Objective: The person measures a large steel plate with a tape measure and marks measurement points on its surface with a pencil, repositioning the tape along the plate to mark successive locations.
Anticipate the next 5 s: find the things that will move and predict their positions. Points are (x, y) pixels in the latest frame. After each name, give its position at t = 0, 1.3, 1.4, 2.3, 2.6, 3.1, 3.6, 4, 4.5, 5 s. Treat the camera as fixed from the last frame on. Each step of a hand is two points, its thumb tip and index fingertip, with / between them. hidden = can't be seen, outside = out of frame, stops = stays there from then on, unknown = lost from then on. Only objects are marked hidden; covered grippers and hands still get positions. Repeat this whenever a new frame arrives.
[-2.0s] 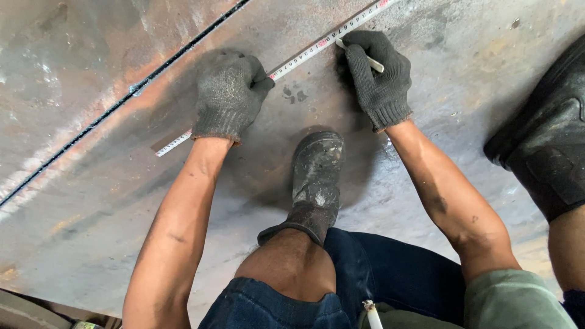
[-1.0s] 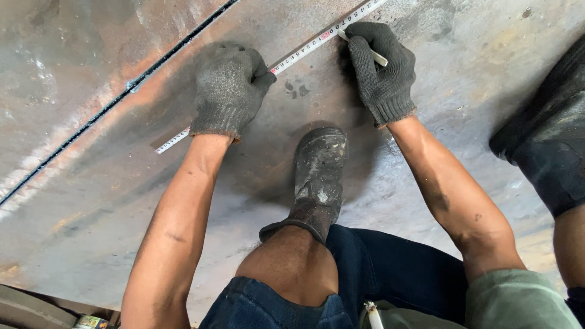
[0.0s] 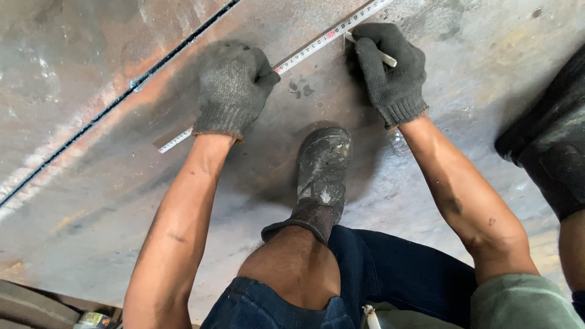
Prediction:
white tape measure: (282, 69) (288, 74) (289, 73) (293, 63) (285, 69) (273, 85) (271, 82) (252, 89) (241, 96) (234, 98)
white chalk pencil: (373, 50) outside outside (382, 33) (381, 32) (378, 2) (374, 40) (436, 80) (276, 161) (254, 118)
left hand: (277, 78)/(262, 77) (277, 88)/(265, 83) (277, 84)/(267, 79) (284, 69)/(274, 67) (272, 79)/(261, 71) (195, 134)/(181, 126) (219, 124)/(207, 118) (214, 124)/(203, 119) (213, 119)/(201, 115) (213, 118)/(201, 112)
right hand: (363, 39)/(361, 33) (568, 103)/(561, 90) (576, 102)/(575, 84) (366, 19)/(366, 9) (370, 23)/(363, 10) (371, 33)/(364, 21) (367, 39)/(361, 25) (409, 76)/(410, 73) (267, 158)/(265, 142) (248, 113)/(246, 104)

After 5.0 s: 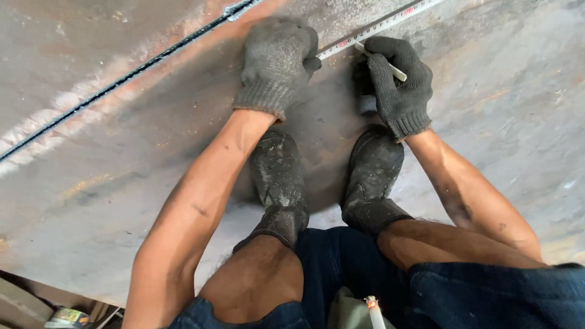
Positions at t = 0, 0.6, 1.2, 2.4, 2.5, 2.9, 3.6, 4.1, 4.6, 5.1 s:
white tape measure: (352, 41) (350, 42) (350, 42) (348, 43) (347, 43) (351, 44) (275, 78) (254, 92) (239, 105) (237, 110)
white chalk pencil: (381, 62) (381, 63) (380, 61) (385, 60) (384, 61) (451, 89) hidden hidden hidden (407, 10)
left hand: (317, 65)/(306, 55) (319, 64)/(307, 53) (321, 64)/(309, 55) (322, 63)/(309, 56) (321, 63)/(309, 55) (321, 65)/(311, 59) (224, 107)/(207, 92) (171, 160)/(154, 143) (209, 121)/(203, 118) (212, 118)/(201, 116)
right hand: (376, 55)/(375, 45) (375, 55)/(374, 43) (373, 56)/(372, 43) (375, 53)/(373, 42) (375, 52)/(373, 42) (428, 70)/(418, 62) (496, 32)/(493, 33) (523, 30)/(518, 30) (447, 12)/(452, 9) (403, 38)/(401, 26)

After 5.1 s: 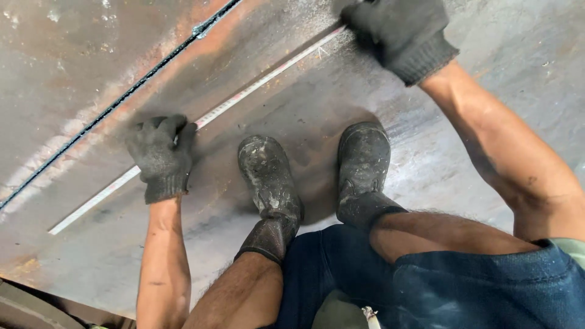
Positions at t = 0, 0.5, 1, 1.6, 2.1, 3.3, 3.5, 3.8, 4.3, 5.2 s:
white tape measure: (210, 116) (203, 113) (219, 110) (199, 121) (199, 118) (195, 118) (194, 120) (197, 120) (192, 124) (190, 123)
white chalk pencil: (356, 2) (340, 11) (333, 5) (337, 6) (343, 11) hidden hidden hidden hidden (247, 126)
right hand: (360, 29)/(354, 18) (342, 28)/(328, 19) (333, 27)/(325, 26) (342, 35)/(329, 30) (343, 37)/(331, 25) (352, 32)/(330, 19) (347, 34)/(329, 21) (394, 53)/(393, 56) (381, 177)/(374, 160) (240, 126)/(238, 113)

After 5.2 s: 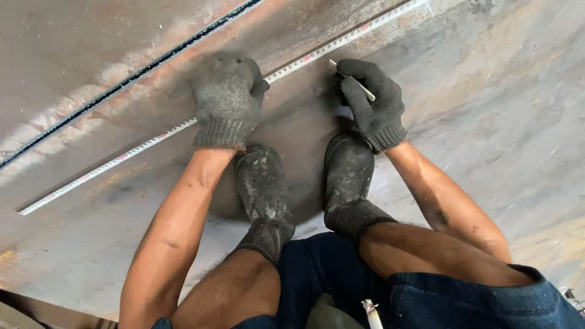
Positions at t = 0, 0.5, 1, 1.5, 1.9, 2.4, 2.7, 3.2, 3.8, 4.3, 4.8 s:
white chalk pencil: (354, 81) (349, 77) (341, 75) (339, 74) (336, 94) (342, 75) (340, 75) (370, 81) hidden hidden hidden
left hand: (266, 85)/(253, 81) (264, 85)/(252, 80) (267, 82)/(251, 77) (266, 82)/(252, 77) (267, 83)/(254, 79) (267, 84)/(252, 78) (265, 83)/(253, 76) (266, 84)/(251, 76) (271, 81)/(258, 77) (277, 77)/(263, 71) (275, 77)/(263, 73)
right hand: (346, 80)/(344, 66) (344, 74)/(342, 62) (335, 71)/(334, 60) (332, 70)/(331, 59) (324, 82)/(322, 80) (335, 71)/(332, 60) (332, 71)/(330, 61) (354, 74)/(348, 66) (351, 56)/(341, 37) (347, 63)/(333, 45) (343, 62)/(332, 47)

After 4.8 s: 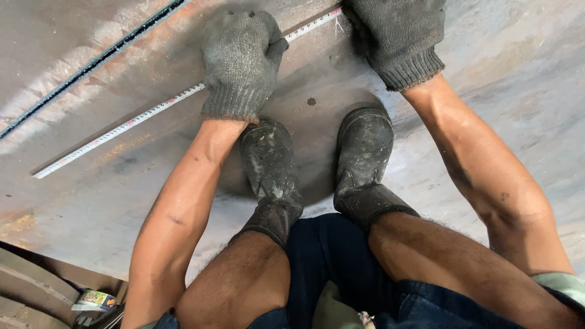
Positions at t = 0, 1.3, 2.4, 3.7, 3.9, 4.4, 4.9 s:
white tape measure: (290, 37) (196, 93) (194, 103) (184, 90) stops
white chalk pencil: hidden outside outside (227, 104) (219, 94) (256, 96) (246, 88)
left hand: (286, 42)/(272, 36) (189, 103)/(179, 100) (188, 106)/(180, 107) (177, 96)/(167, 90) (175, 97)/(169, 93) (181, 97)/(172, 92) (179, 94)/(169, 89)
right hand: (365, 25)/(353, 6) (363, 15)/(359, 0) (363, 32)/(360, 17) (225, 114)/(231, 105) (218, 107)/(224, 96) (255, 108)/(260, 94) (245, 95)/(248, 85)

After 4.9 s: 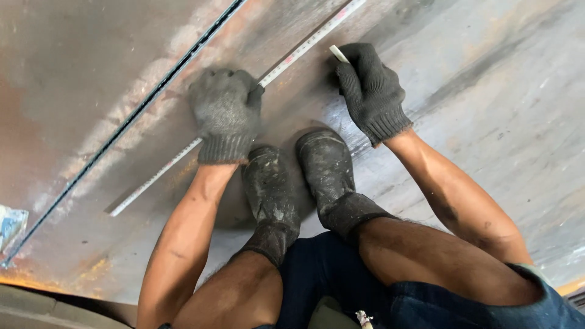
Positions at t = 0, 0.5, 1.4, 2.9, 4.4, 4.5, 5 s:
white chalk pencil: (340, 56) (324, 68) (307, 61) (306, 62) hidden hidden hidden
right hand: (340, 63)/(340, 54) (323, 77)/(328, 71) (307, 72)/(317, 66) (311, 72)/(323, 66) (317, 48)/(329, 51) stops

